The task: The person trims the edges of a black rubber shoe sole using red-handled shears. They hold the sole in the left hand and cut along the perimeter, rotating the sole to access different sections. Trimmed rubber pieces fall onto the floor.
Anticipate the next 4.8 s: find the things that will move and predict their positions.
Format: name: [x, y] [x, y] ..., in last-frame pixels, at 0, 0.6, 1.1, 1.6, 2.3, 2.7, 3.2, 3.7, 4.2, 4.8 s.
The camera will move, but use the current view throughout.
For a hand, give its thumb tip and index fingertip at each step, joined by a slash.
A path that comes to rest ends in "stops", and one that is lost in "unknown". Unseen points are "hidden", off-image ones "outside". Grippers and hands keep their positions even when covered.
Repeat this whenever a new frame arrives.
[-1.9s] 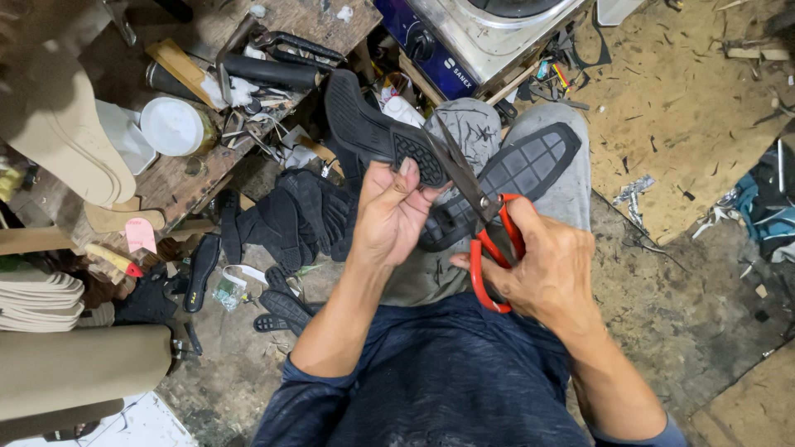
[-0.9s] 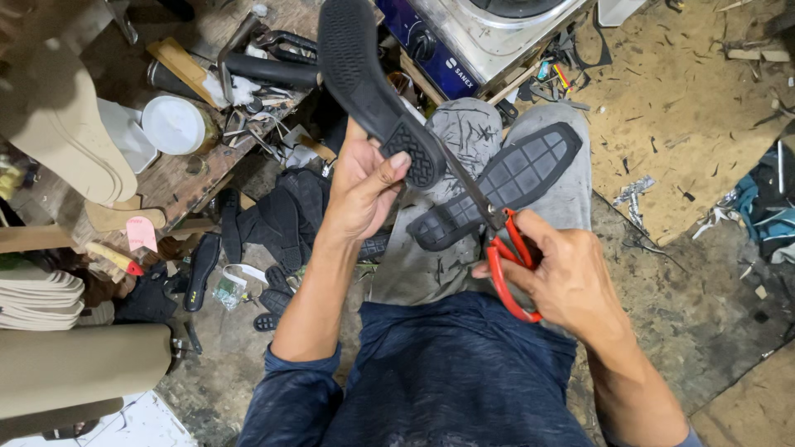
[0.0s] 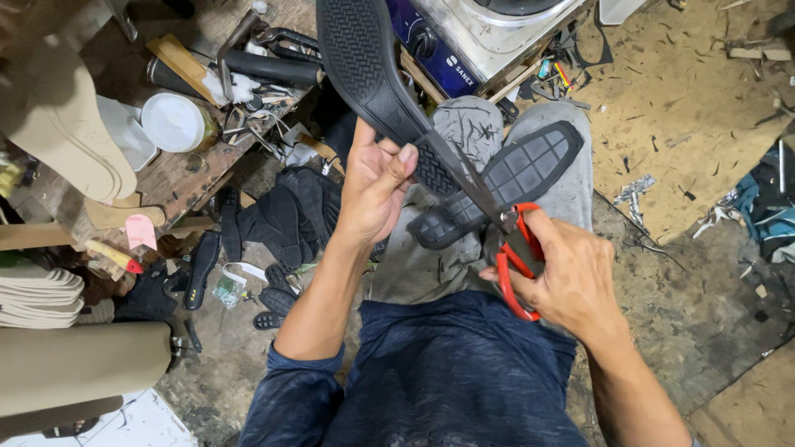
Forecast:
red-handled shears: [504, 223] [504, 224] [510, 226] [528, 206] [577, 166] [589, 164] [608, 171] [623, 173] [633, 191] [627, 199]
black rubber shoe sole: [385, 99] [387, 103] [398, 115] [413, 127] [444, 133] [435, 127] [398, 138] [361, 135] stops
left hand: [414, 152]/[393, 93] [418, 160]/[384, 90] [416, 158]/[406, 118] [430, 172]/[419, 129] [436, 167]/[442, 110] [408, 135]/[449, 105] [373, 108]/[417, 102] [402, 127]/[399, 105] [485, 205]/[493, 157] [487, 225]/[487, 167]
right hand: [482, 271]/[519, 224] [483, 271]/[516, 230] [490, 271]/[523, 234] [512, 233]/[514, 228] [504, 212]/[525, 199] [528, 195]/[533, 193] [545, 198]/[553, 198] [561, 196]/[572, 194] [569, 206]/[583, 206] [568, 216]/[585, 214]

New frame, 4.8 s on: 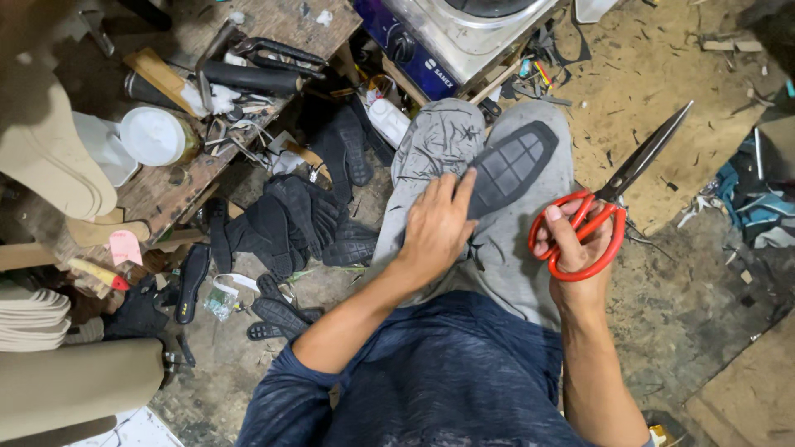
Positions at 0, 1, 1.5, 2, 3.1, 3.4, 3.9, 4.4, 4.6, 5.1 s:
red-handled shears: [610, 192] [536, 205] [511, 239] [509, 236] [505, 215] [501, 224] [495, 226] [510, 212] [520, 214] [511, 197]
black rubber shoe sole: [491, 184] [455, 179] [427, 169] [430, 178] [462, 215] [446, 193] [442, 201] [435, 194] [432, 192] [439, 184]
left hand: [476, 225]/[472, 167] [446, 188]/[429, 137] [429, 176]/[397, 106] [432, 185]/[405, 115] [446, 203]/[451, 165] [423, 174]/[415, 134] [419, 173]/[409, 139] [422, 176]/[416, 138] [416, 167]/[414, 126] [426, 160]/[421, 118]
right hand: [554, 212]/[570, 209] [506, 245]/[519, 229] [505, 276]/[526, 257] [507, 273]/[522, 252] [507, 249]/[524, 233] [497, 263]/[513, 244] [478, 283]/[505, 235] [480, 265]/[523, 223] [505, 277]/[540, 228] [476, 260]/[526, 198]

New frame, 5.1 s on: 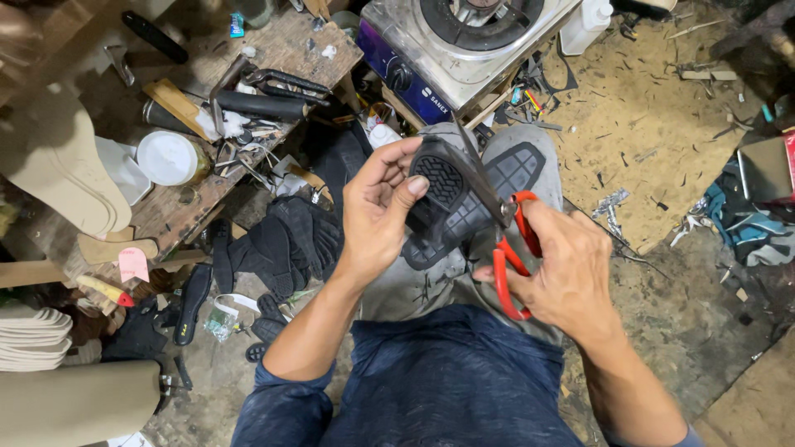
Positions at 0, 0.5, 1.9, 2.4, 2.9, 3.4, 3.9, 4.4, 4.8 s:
red-handled shears: [504, 214] [515, 219] [489, 219] [486, 220] [499, 224] [489, 233] [486, 232] [501, 238] [493, 247]
black rubber shoe sole: [432, 192] [414, 178] [376, 161] [381, 155] [367, 124] [370, 123] [368, 137] [389, 149] [384, 140]
left hand: [423, 179]/[418, 141] [407, 168]/[413, 135] [413, 178]/[401, 161] [414, 173]/[395, 143] [404, 167]/[376, 114] [407, 173]/[382, 120] [399, 167]/[372, 124] [398, 167]/[388, 127] [416, 194]/[394, 138]
right hand: [472, 275]/[519, 215] [498, 265]/[535, 240] [459, 267]/[503, 221] [454, 267]/[499, 227] [479, 266]/[514, 240] [472, 276]/[501, 246] [463, 275]/[495, 246] [496, 269]/[506, 257] [489, 281]/[505, 265]

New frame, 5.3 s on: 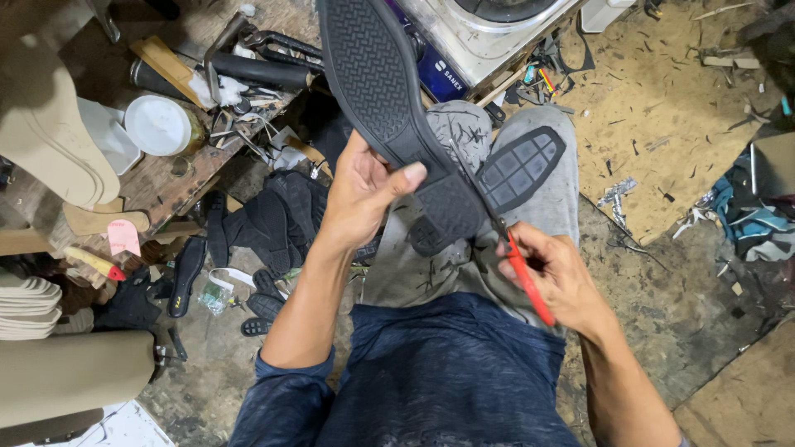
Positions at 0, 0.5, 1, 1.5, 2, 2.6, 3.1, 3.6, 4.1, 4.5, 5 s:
red-handled shears: [503, 233] [499, 233] [533, 218] [505, 256] [505, 222] [506, 225] [491, 209] [496, 219] [497, 218] [500, 215] [511, 227]
black rubber shoe sole: [400, 124] [403, 134] [431, 153] [414, 163] [422, 169] [422, 180] [437, 193] [422, 194] [429, 205] [437, 210] [443, 197]
left hand: [419, 172]/[403, 112] [428, 177]/[405, 116] [435, 172]/[420, 125] [431, 173]/[409, 138] [432, 180]/[416, 137] [422, 167]/[404, 122] [435, 182]/[419, 144] [429, 183]/[418, 136] [436, 195]/[432, 147] [439, 204]/[436, 151] [424, 149]/[426, 113]
right hand: [500, 264]/[507, 256] [495, 261]/[506, 260] [513, 260]/[509, 244] [489, 273]/[502, 261] [496, 248]/[501, 258] [501, 260]/[509, 245] [475, 241]/[501, 209] [484, 253]/[511, 235] [484, 249]/[508, 230] [486, 248]/[515, 233] [476, 276]/[491, 258]

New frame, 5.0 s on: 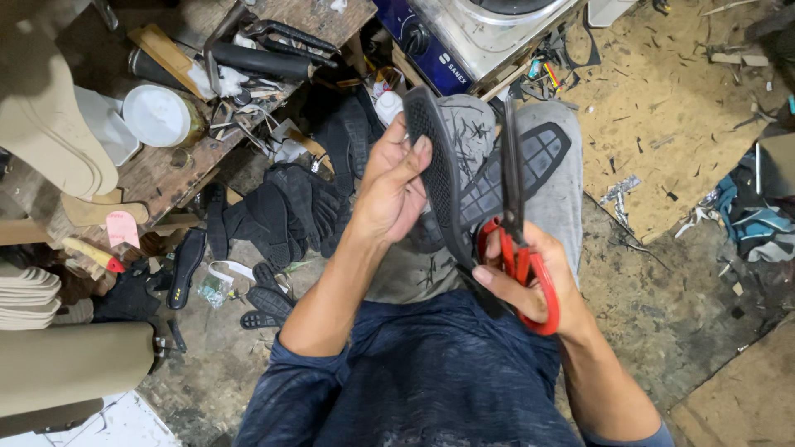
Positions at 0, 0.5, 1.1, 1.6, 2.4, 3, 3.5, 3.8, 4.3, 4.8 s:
red-handled shears: [513, 223] [516, 221] [505, 214] [511, 216] [538, 224] [540, 229] [554, 196] [524, 204] [493, 207] [494, 213]
black rubber shoe sole: [445, 192] [449, 198] [445, 183] [445, 199] [411, 205] [411, 211] [364, 73] [421, 123] [387, 125] [380, 119]
left hand: [427, 144]/[429, 107] [434, 141]/[438, 105] [443, 165]/[433, 132] [446, 178]/[439, 144] [430, 200]/[436, 167] [432, 210]/[447, 177] [299, 81]/[284, 67] [430, 151]/[414, 101] [427, 163]/[387, 112] [424, 170]/[382, 113]
right hand: [477, 273]/[492, 254] [478, 275]/[493, 252] [482, 250]/[515, 216] [488, 251]/[521, 223] [531, 268]/[561, 225] [539, 272]/[571, 236] [540, 226]/[555, 221] [511, 238]/[520, 229] [467, 245]/[503, 213] [474, 254]/[506, 229]

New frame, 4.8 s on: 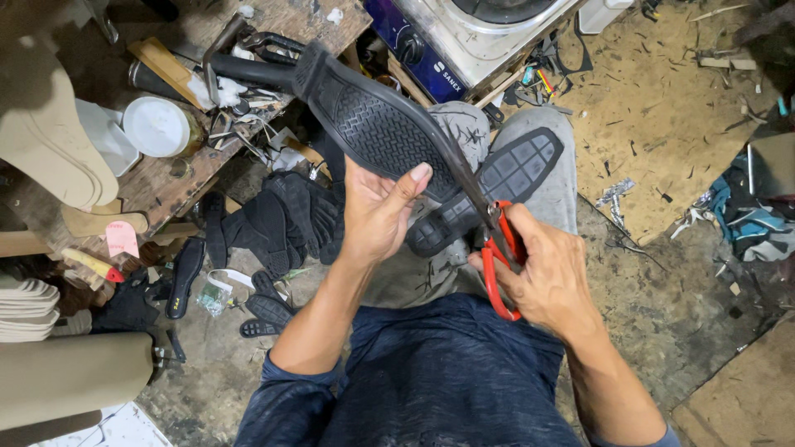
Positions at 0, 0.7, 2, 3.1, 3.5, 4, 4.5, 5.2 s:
red-handled shears: [491, 217] [494, 231] [495, 223] [508, 228] [499, 226] [503, 212] [544, 203] [558, 208]
black rubber shoe sole: [376, 127] [389, 134] [411, 136] [410, 131] [426, 170] [438, 187] [349, 140] [349, 140]
left hand: [421, 176]/[378, 121] [407, 160]/[393, 123] [428, 168]/[414, 115] [422, 157]/[408, 113] [434, 178]/[407, 112] [441, 192]/[436, 150] [358, 132]/[330, 92] [481, 219]/[478, 174]
right hand: [471, 258]/[503, 233] [484, 263]/[502, 243] [485, 262]/[507, 242] [494, 261]/[522, 250] [490, 263]/[514, 240] [491, 247]/[514, 229] [529, 232]/[543, 227] [541, 240]/[547, 235]

